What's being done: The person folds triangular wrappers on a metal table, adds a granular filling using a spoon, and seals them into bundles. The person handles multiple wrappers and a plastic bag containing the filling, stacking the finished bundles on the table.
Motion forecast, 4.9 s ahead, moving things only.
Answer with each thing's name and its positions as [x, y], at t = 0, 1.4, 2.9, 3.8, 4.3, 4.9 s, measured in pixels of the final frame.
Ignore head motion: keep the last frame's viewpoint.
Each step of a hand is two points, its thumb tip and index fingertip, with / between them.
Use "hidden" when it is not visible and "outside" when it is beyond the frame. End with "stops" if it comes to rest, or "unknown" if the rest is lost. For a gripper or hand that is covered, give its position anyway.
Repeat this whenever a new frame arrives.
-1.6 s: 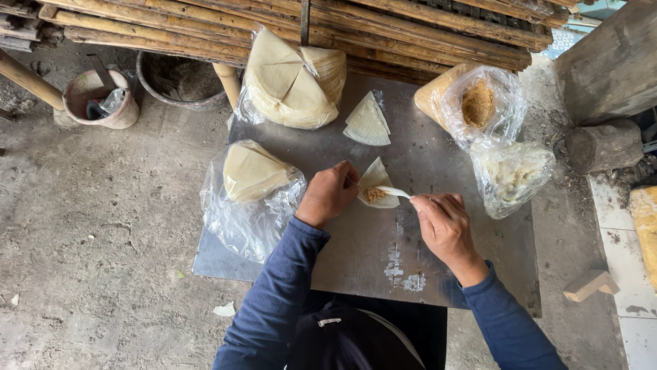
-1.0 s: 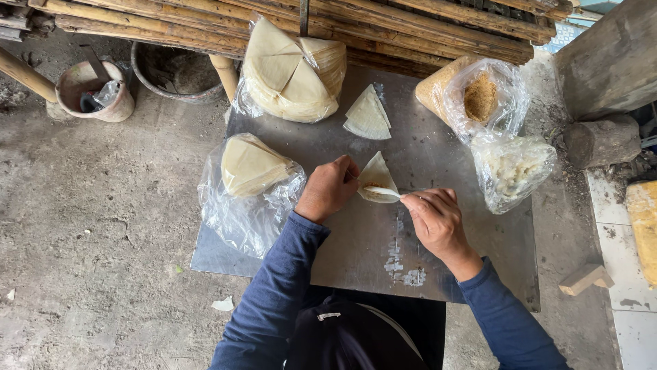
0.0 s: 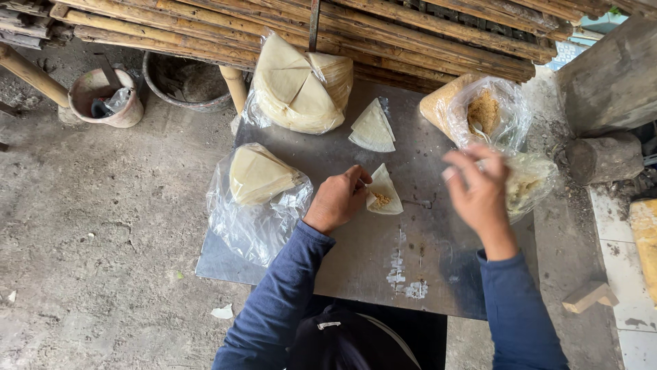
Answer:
triangular pastry wrapper: [383, 192] [376, 188] [379, 183] [377, 179] stops
left hand: [366, 190]/[365, 179] [368, 193]/[370, 191] [374, 186]/[373, 181] [371, 188]/[370, 185] [372, 183]/[370, 179] [371, 176]/[368, 173]
right hand: [449, 173]/[449, 163] [382, 206]/[380, 199] [383, 190]/[385, 186] [381, 193]/[383, 184] [378, 193]/[380, 185] [381, 187]/[382, 178]

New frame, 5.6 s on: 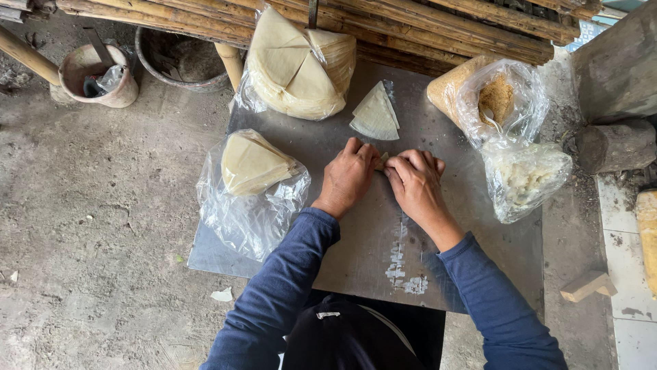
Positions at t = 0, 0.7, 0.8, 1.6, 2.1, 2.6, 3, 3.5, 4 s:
triangular pastry wrapper: [382, 162] [380, 178] [383, 173] [374, 163] [374, 167] [389, 146] [389, 150] [369, 345] hidden
left hand: [376, 160]/[373, 156] [372, 176]/[371, 172] [371, 172]/[371, 167] [360, 152]/[360, 140] [357, 148]/[358, 136] [354, 142]/[355, 130] [352, 139]/[353, 129] [357, 143]/[357, 135] [357, 141]/[356, 135]
right hand: [387, 170]/[387, 165] [384, 191]/[381, 180] [380, 194]/[380, 175] [360, 185]/[383, 148] [362, 190]/[380, 154] [392, 159]/[394, 142] [392, 155]/[393, 147] [378, 346]/[368, 340] [379, 253]/[372, 251]

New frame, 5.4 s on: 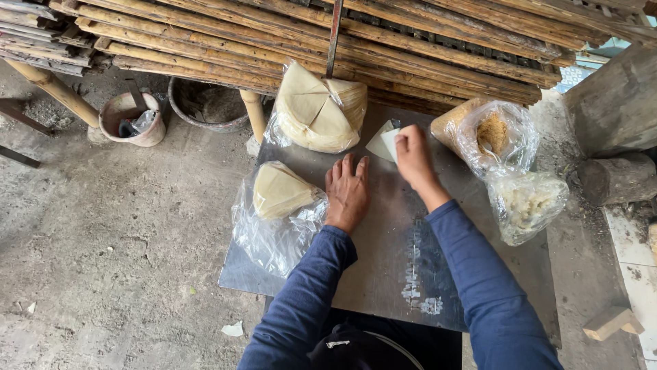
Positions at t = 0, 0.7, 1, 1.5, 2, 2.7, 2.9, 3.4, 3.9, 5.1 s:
white plastic spoon: [492, 153] [492, 153] [492, 153] [492, 153] [491, 146] [493, 136] [492, 135] [496, 142] [510, 143] [415, 209]
triangular pastry wrapper: [390, 143] [440, 143] [401, 199] [399, 210] stops
left hand: [362, 175]/[363, 156] [378, 174]/[382, 169] [380, 181]/[382, 186] [382, 211]/[379, 192] [382, 213]/[380, 198] [380, 212]/[380, 199] [381, 212]/[380, 199] [378, 211]/[379, 199] stops
right hand: [399, 135]/[401, 136] [448, 134]/[451, 136] [389, 224]/[393, 214] [459, 194]/[464, 179] [498, 148]/[499, 142] [502, 150]/[505, 141] [501, 151]/[502, 136] [516, 149]/[509, 145] [532, 163]/[527, 156] [440, 218]/[436, 211]

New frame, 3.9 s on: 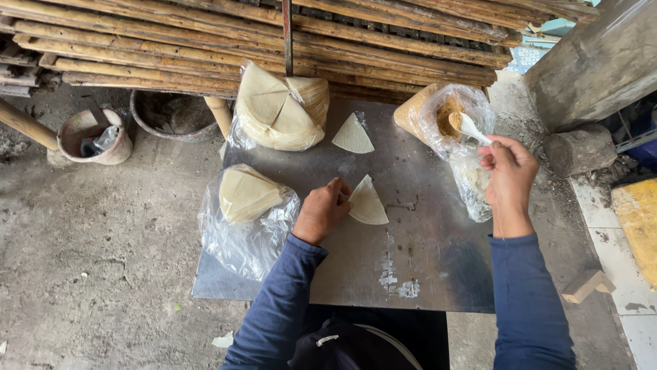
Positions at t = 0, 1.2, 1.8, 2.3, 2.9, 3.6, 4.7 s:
white plastic spoon: [470, 127] [382, 200] [411, 180] [374, 199] [454, 148] [452, 133] [452, 133]
right hand: [492, 144]/[487, 138] [409, 207]/[404, 200] [442, 187]/[434, 181] [401, 202]/[396, 197] [488, 166]/[478, 160] [392, 227]/[392, 211] [373, 214]/[375, 199]

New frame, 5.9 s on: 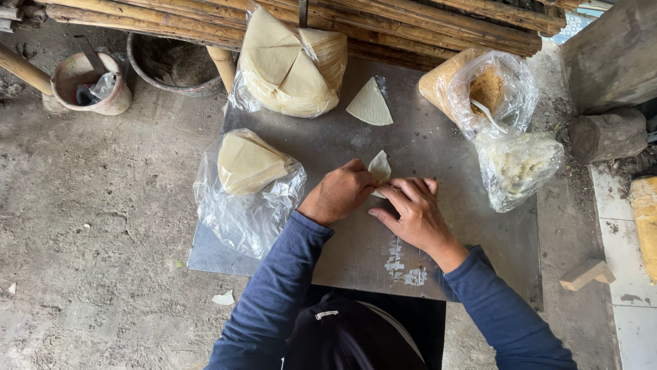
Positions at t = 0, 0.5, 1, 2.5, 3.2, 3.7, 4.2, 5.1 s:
triangular pastry wrapper: [380, 175] [380, 171] [380, 172] [384, 169] [381, 167] [381, 164] [381, 160] [373, 148]
left hand: [372, 188]/[373, 184] [372, 187]/[375, 178] [371, 174]/[373, 170] [377, 176]/[376, 171] [376, 173]/[374, 168] [378, 169]/[375, 164] [373, 159]/[369, 155] [361, 144]/[359, 136]
right hand: [374, 212]/[378, 190] [387, 189]/[384, 183] [385, 180]/[383, 175] [380, 185]/[382, 179] [381, 184]/[385, 170] [381, 174]/[382, 169] [385, 169]/[383, 163] [368, 161]/[381, 129]

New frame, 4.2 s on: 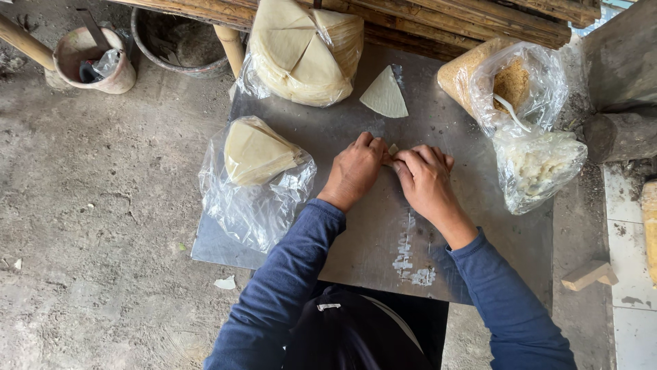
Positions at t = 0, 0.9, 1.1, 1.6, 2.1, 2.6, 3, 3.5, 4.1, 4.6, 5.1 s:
triangular pastry wrapper: [392, 155] [384, 142] [388, 137] [389, 138] [408, 231] hidden hidden hidden hidden hidden hidden
triangular pastry wrapper: [385, 96] [385, 96] [385, 96] [385, 96] [385, 96] [385, 96] [385, 96] [385, 96] [376, 95] [412, 81] [381, 194]
left hand: [384, 154]/[380, 150] [372, 139]/[371, 129] [367, 141]/[368, 128] [367, 139]/[368, 129] [370, 133]/[368, 128] [371, 137]/[370, 132] [370, 135]/[368, 129] [356, 132]/[355, 126] [359, 133]/[357, 128] [360, 134]/[358, 129] [363, 146]/[358, 143]
right hand: [396, 164]/[395, 158] [378, 156]/[393, 123] [378, 155]/[394, 104] [393, 143]/[393, 132] [415, 246]/[413, 235] [373, 268]/[373, 273] [370, 269]/[364, 274] [393, 246]/[386, 231] [381, 117]/[380, 112] [433, 78]/[434, 80] [385, 225]/[381, 216]

